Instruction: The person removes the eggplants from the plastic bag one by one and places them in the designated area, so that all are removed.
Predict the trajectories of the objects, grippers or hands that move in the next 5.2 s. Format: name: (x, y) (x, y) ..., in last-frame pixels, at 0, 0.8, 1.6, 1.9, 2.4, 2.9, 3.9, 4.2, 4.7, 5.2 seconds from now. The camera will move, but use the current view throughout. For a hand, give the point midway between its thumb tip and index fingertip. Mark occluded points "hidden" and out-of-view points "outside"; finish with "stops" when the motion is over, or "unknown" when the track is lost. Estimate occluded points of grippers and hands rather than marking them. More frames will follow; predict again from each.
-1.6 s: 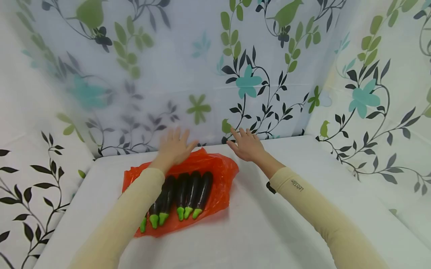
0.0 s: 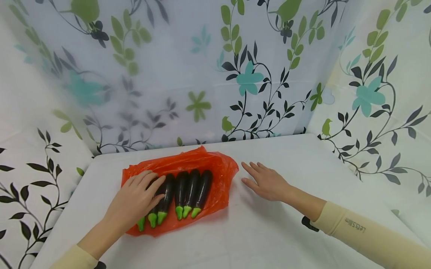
left hand: (161, 185) (148, 201) (130, 211) (126, 212) stops
right hand: (240, 172) (239, 163) (221, 166) (214, 171) (205, 177) (195, 181) (198, 186) stops

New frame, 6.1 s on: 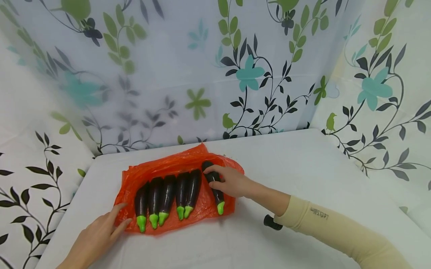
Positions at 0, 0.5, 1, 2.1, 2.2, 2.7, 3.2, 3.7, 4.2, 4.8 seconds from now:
dark purple eggplant: (215, 186) (225, 162) (239, 148) (249, 158) (249, 159) (247, 161) stops
right hand: (204, 179) (216, 155) (232, 141) (242, 150) (241, 151) (240, 154) (239, 154) (240, 152) (241, 147) (234, 144)

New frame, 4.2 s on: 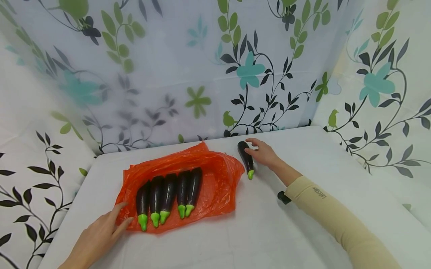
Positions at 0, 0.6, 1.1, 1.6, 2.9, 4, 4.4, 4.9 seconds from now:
right hand: (242, 145) (235, 142) (221, 149) (208, 163) (190, 181) (188, 188) (187, 189) (193, 184)

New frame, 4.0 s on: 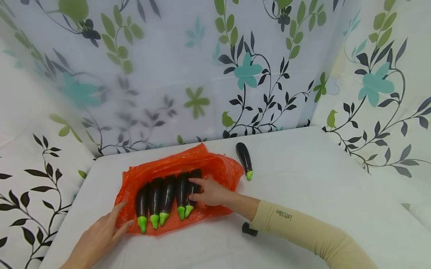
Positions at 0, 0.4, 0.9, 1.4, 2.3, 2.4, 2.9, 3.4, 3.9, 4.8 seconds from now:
dark purple eggplant: (193, 192) (193, 192) (199, 191) (205, 192) (212, 182) (215, 178) (226, 157) (238, 149) (251, 146) (255, 157)
right hand: (186, 189) (186, 190) (191, 185) (196, 187) (203, 173) (205, 169) (220, 150) (233, 142) (246, 139) (250, 150)

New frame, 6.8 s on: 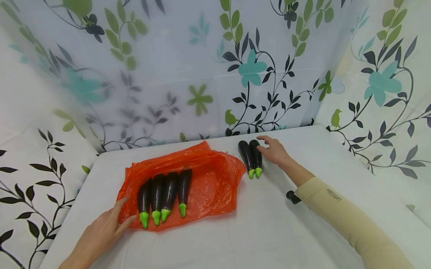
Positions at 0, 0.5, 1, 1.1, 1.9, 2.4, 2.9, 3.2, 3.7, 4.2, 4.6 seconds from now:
right hand: (254, 142) (251, 139) (235, 141) (231, 143) (206, 167) (198, 174) (191, 179) (188, 182) (184, 185) (180, 185) (178, 185)

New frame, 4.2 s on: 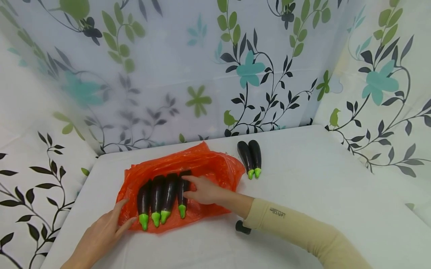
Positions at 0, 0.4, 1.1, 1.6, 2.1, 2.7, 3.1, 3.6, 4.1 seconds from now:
dark purple eggplant: (183, 193) (183, 193) (184, 193) (189, 192) (194, 191) (200, 193) (203, 195) (213, 178) (230, 151)
right hand: (180, 186) (178, 186) (176, 188) (179, 185) (183, 184) (189, 187) (192, 189) (204, 172) (223, 145)

